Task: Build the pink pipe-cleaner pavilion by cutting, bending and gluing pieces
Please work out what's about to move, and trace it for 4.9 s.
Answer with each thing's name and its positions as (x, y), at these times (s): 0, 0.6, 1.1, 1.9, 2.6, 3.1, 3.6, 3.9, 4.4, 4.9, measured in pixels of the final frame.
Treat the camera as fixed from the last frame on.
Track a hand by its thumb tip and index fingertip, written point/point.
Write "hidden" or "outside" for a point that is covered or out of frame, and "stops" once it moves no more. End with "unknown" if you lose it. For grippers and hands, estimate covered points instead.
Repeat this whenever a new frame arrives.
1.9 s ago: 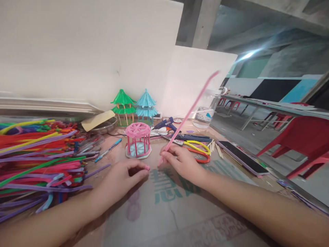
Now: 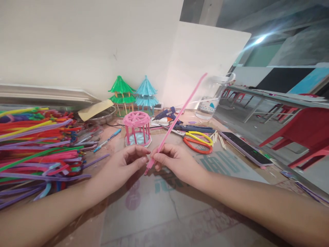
long pink pipe cleaner: (176, 120) (173, 126) (174, 121) (174, 118) (183, 115) (184, 114) (183, 115) (178, 119) (182, 115) (168, 122)
short pink pipe cleaner pieces: (150, 163) (151, 163) (150, 166) (153, 164) (153, 165) (151, 162) (149, 163) (143, 169) (149, 161) (151, 165)
left hand: (151, 159)/(151, 157) (142, 160)/(144, 156) (149, 158)/(148, 150) (153, 162)/(152, 170) (153, 165)/(153, 174) (153, 166)/(150, 178) (152, 165)/(149, 177) (147, 157)/(141, 174) (151, 162)/(149, 174) (152, 163)/(149, 178)
right hand: (150, 157)/(153, 159) (149, 156)/(152, 160) (147, 162)/(149, 162) (151, 158)/(150, 154) (154, 148)/(157, 153) (151, 150)/(152, 153) (147, 152)/(153, 156) (149, 148)/(154, 154) (145, 157)/(151, 161) (149, 155)/(153, 156)

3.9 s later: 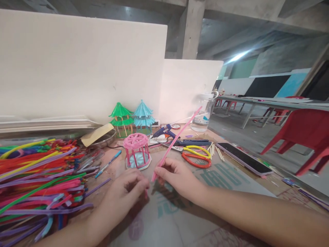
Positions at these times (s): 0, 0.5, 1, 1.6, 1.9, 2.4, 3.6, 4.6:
long pink pipe cleaner: (175, 139) (178, 135) (166, 142) (174, 136) (160, 136) (166, 132) (170, 128) (156, 137)
short pink pipe cleaner pieces: (147, 192) (152, 183) (154, 188) (153, 185) (151, 183) (151, 190) (152, 184) (150, 184)
left hand: (149, 180)/(145, 198) (153, 184)/(153, 198) (154, 185)/(153, 202) (154, 188)/(158, 197) (154, 187)/(157, 197) (151, 182)/(151, 201) (154, 187)/(156, 198) (151, 183)/(148, 201)
right hand: (151, 170)/(156, 175) (148, 179)/(153, 183) (151, 177)/(155, 178) (152, 177)/(155, 183) (149, 179)/(151, 183) (149, 183)/(153, 188) (149, 183)/(153, 188) (199, 161)/(185, 149)

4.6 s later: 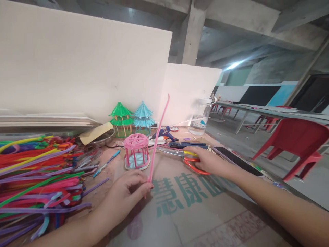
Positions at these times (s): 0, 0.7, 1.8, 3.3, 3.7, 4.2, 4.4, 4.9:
long pink pipe cleaner: (157, 137) (155, 132) (164, 125) (154, 136) (160, 153) stops
scissors with red and yellow handles: (190, 160) (192, 177) (188, 188) (190, 189) (191, 185) (192, 176) (192, 177) (192, 179)
left hand: (151, 183)/(148, 200) (149, 180)/(147, 198) (151, 185)/(154, 194) (151, 185)/(150, 199) (152, 183)/(149, 200) (149, 177)/(149, 186) (146, 174)/(149, 167) (147, 187)/(143, 190)
right hand: (197, 162)/(183, 151) (188, 189)/(178, 172) (188, 201)/(183, 192) (191, 195)/(183, 196) (188, 192)/(185, 190) (192, 183)/(186, 177) (194, 179)/(180, 171) (195, 180)/(181, 173)

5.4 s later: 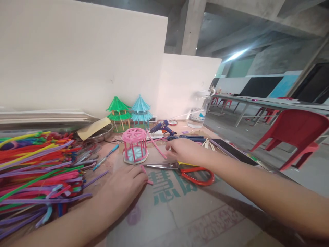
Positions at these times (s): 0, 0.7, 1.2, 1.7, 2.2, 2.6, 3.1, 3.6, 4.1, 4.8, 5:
long pink pipe cleaner: (156, 147) (154, 138) (165, 134) (171, 134) (162, 130) (163, 131) (149, 145) (147, 143) (148, 138) (156, 130) (156, 134)
short pink pipe cleaner pieces: (147, 176) (144, 171) (143, 171) (147, 175) (142, 172) (144, 170) (145, 171) stops
left hand: (142, 180)/(146, 184) (149, 172)/(143, 175) (151, 173)/(144, 177) (152, 177)/(149, 171) (151, 172)/(148, 173) (149, 171)/(146, 176) (149, 171)/(147, 180) (148, 173)/(147, 180) (150, 175)/(147, 184) (149, 176)/(146, 188) (149, 176)/(147, 188)
right hand: (166, 154)/(168, 154) (155, 157)/(160, 160) (149, 165)/(152, 167) (145, 164)/(151, 165) (144, 169)/(143, 169) (143, 170)/(146, 168) (143, 168)/(148, 167) (143, 169)/(148, 167) (142, 174)/(142, 173) (142, 173)/(149, 171) (143, 167)/(149, 172)

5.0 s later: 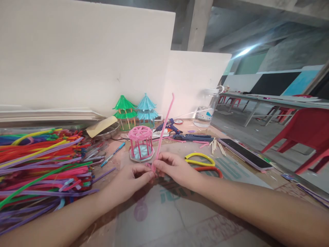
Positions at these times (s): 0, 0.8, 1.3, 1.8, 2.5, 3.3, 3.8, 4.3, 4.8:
long pink pipe cleaner: (162, 132) (166, 133) (164, 129) (169, 124) (159, 129) (154, 134) (159, 127) (153, 126) (155, 126)
scissors with red and yellow handles: (193, 164) (193, 164) (193, 164) (193, 164) (193, 164) (189, 168) (190, 169) (205, 158) (196, 161)
short pink pipe cleaner pieces: (153, 169) (154, 170) (154, 172) (154, 169) (152, 166) (150, 165) (152, 167) (150, 166) (149, 163)
left hand: (156, 173)/(153, 185) (155, 172)/(152, 186) (155, 173)/(152, 186) (157, 173)/(156, 181) (157, 171)/(155, 178) (155, 168)/(153, 177) (157, 170)/(155, 179) (156, 167)/(154, 174) (156, 168)/(154, 175)
right hand: (150, 164)/(155, 169) (151, 163)/(156, 171) (152, 165)/(153, 172) (152, 166)/(153, 171) (157, 161)/(153, 167) (190, 162)/(186, 160) (202, 175)/(181, 162) (203, 167)/(193, 158) unknown

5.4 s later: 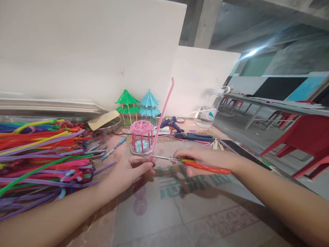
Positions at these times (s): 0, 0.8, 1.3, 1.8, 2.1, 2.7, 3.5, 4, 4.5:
long pink pipe cleaner: (161, 118) (159, 120) (156, 120) (163, 144) (163, 144) (163, 144) (160, 142) (133, 117) (161, 125)
scissors with red and yellow handles: (186, 162) (185, 163) (185, 162) (182, 163) (191, 158) (185, 175) stops
short pink pipe cleaner pieces: (151, 160) (151, 161) (151, 160) (151, 161) (150, 160) (145, 155) (149, 158) (151, 158) (152, 162)
left hand: (158, 165)/(155, 169) (157, 166)/(155, 170) (157, 166)/(155, 170) (158, 164)/(152, 175) (155, 163)/(154, 170) (151, 155)/(150, 151) (153, 160)/(150, 163) (154, 160)/(151, 166) (155, 160)/(152, 170)
right hand: (182, 173)/(175, 167) (181, 174)/(175, 167) (182, 173)/(177, 170) (180, 171)/(177, 171) (185, 170)/(187, 163) (183, 167)/(183, 167) (172, 157)/(173, 160) (151, 152)/(156, 153) (151, 158)/(155, 158)

